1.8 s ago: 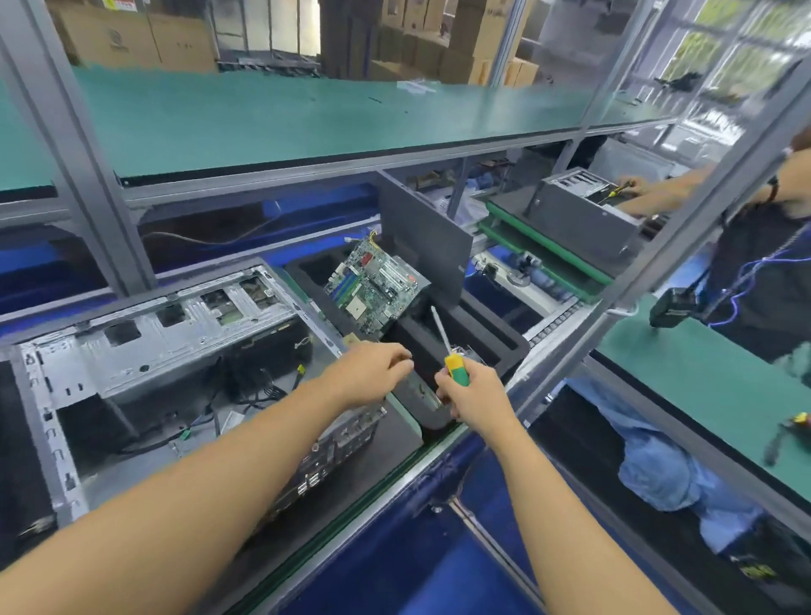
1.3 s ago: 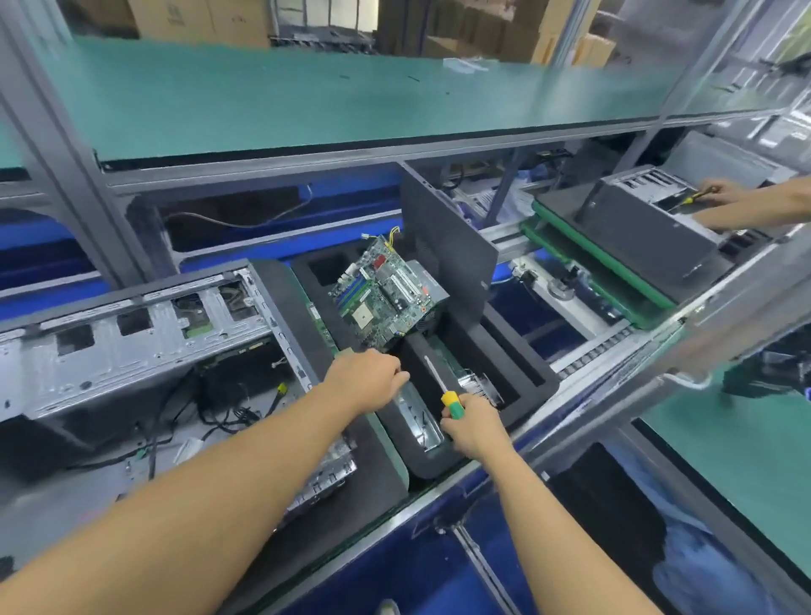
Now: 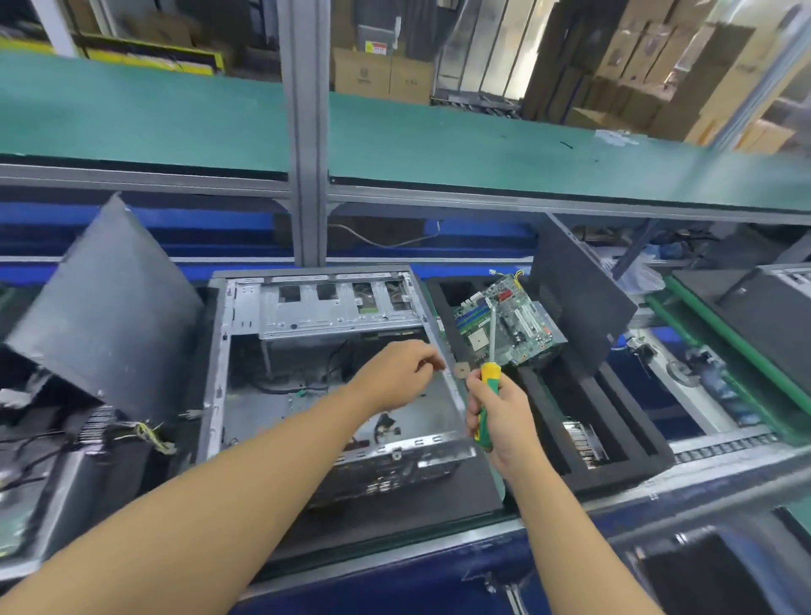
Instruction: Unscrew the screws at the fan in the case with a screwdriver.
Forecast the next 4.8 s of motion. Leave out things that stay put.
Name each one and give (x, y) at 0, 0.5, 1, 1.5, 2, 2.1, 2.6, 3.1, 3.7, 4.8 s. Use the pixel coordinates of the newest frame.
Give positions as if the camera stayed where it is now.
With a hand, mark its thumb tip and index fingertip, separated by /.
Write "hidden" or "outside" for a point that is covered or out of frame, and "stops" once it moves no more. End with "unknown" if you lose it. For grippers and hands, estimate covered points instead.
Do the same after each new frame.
green and yellow screwdriver: (490, 373) (377, 474) (319, 561) (320, 555) (323, 564) (324, 565) (324, 561) (316, 574) (324, 555) (321, 563)
left hand: (427, 362)/(442, 368) (310, 498)/(330, 457) (327, 474)/(344, 438) (316, 469)/(341, 442) stops
right hand: (466, 381)/(468, 386) (373, 448)/(362, 451) (319, 539)/(321, 504) (313, 551)/(316, 506) (306, 554)/(310, 510) (309, 553)/(310, 510) (319, 542)/(314, 518) (316, 562)/(288, 580) (314, 558)/(330, 563) (316, 572)/(328, 576)

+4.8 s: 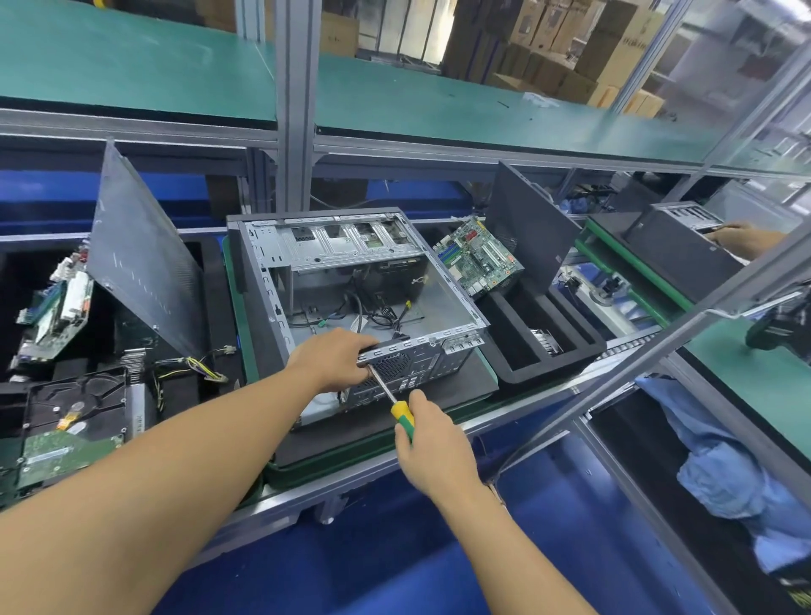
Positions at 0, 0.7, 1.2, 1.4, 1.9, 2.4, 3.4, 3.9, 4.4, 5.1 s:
right hand: (397, 421)/(411, 417) (392, 412)/(405, 415) (399, 414)/(379, 427) (390, 420)/(395, 426) (401, 416)/(380, 431) (403, 419)/(408, 408) (402, 411)/(416, 416) (399, 422)/(398, 430) (398, 412)/(384, 436) (396, 422)/(382, 434)

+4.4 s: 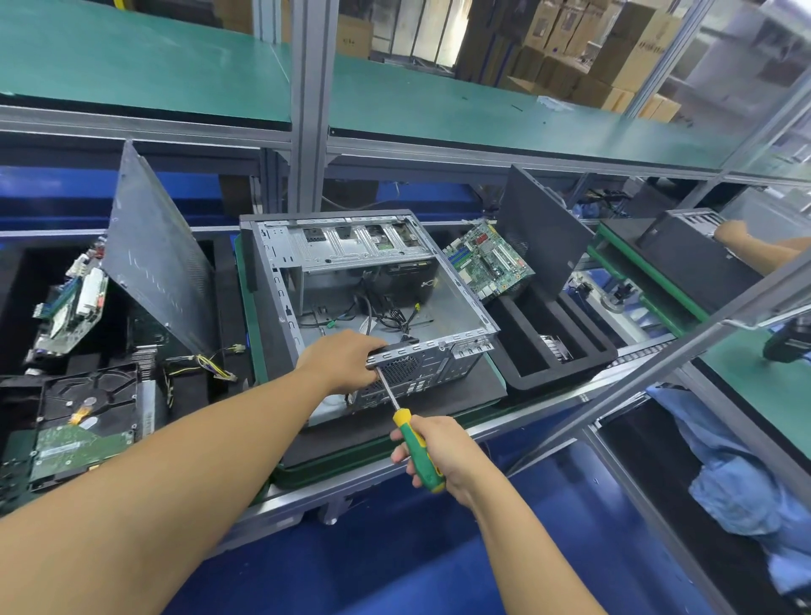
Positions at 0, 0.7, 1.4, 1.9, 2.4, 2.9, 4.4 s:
right hand: (406, 417)/(392, 440) (405, 426)/(390, 438) (411, 417)/(394, 434) (399, 418)/(407, 425) (404, 427)/(388, 440) (398, 428)/(404, 427) (402, 419)/(407, 421)

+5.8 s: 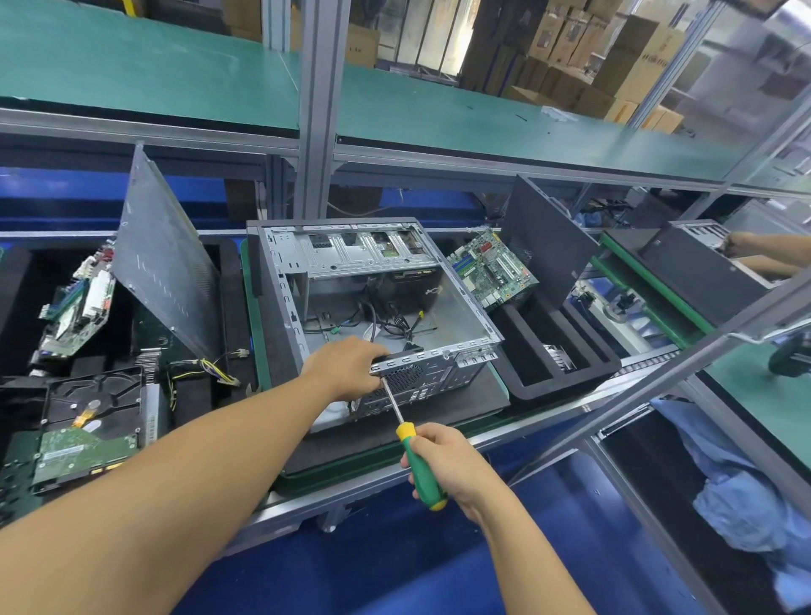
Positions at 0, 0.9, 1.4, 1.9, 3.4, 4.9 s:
green and yellow screwdriver: (409, 439) (412, 436) (411, 437) (413, 433) (422, 394) (499, 359)
left hand: (381, 377)/(390, 357) (379, 375)/(389, 356) (380, 376)/(388, 360) (380, 375)/(389, 359) (378, 376)/(395, 361) (408, 343)/(406, 336)
right hand: (411, 441)/(401, 445) (407, 440)/(408, 435) (418, 438)/(400, 445) (403, 435)/(413, 428) (399, 390)/(403, 393) (472, 363)/(479, 361)

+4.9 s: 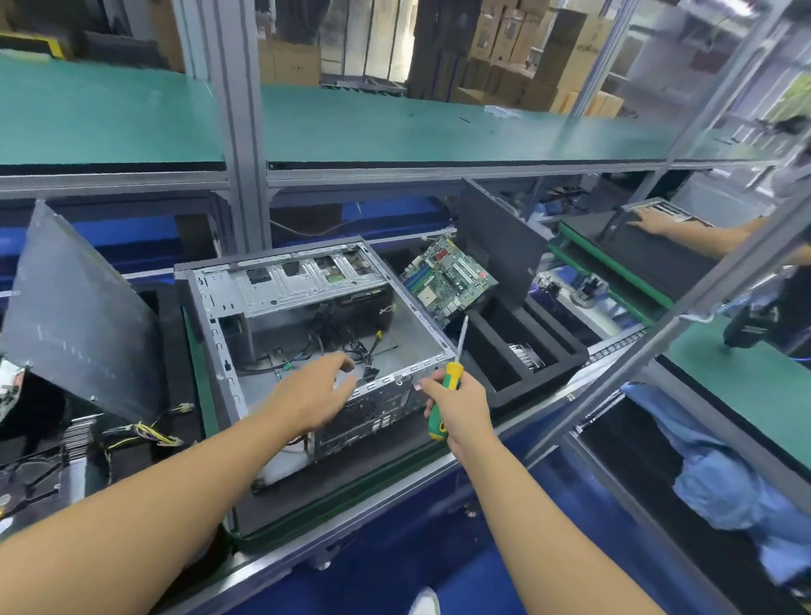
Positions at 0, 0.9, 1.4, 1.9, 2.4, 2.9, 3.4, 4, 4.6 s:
green and yellow screwdriver: (451, 378) (495, 355) (497, 341) (481, 302) (442, 284) (430, 367) (427, 450) (403, 478) (400, 473)
left hand: (354, 376)/(353, 367) (470, 352)/(469, 360) (468, 352)/(469, 361) (458, 314)/(464, 319) (409, 353)/(393, 360) (348, 417)/(357, 392) (353, 412)/(367, 377) (353, 411)/(366, 371) (353, 410)/(372, 371)
right hand: (424, 387)/(430, 383) (491, 364)/(493, 366) (492, 349)/(493, 353) (467, 303)/(469, 307) (431, 291)/(427, 295) (414, 362)/(414, 376) (410, 450)/(411, 463) (400, 467)/(384, 452) (398, 462)/(382, 444)

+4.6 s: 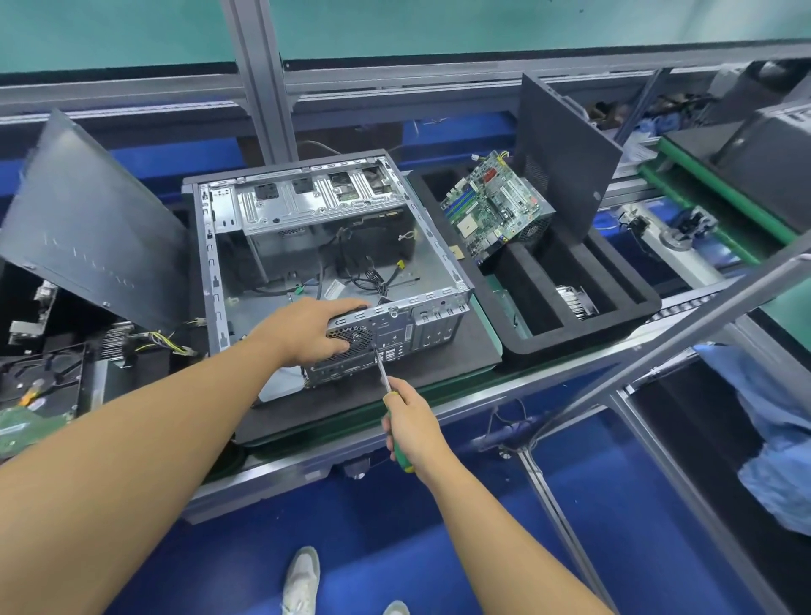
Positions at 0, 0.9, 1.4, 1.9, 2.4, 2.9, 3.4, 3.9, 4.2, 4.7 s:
right hand: (392, 397)/(377, 378) (393, 398)/(377, 380) (391, 397)/(382, 375) (394, 390)/(386, 374) (389, 392)/(378, 380) (392, 391)/(382, 378) (393, 394)/(384, 376) (393, 393)/(384, 375) (393, 393)/(385, 388) (388, 391)/(371, 405)

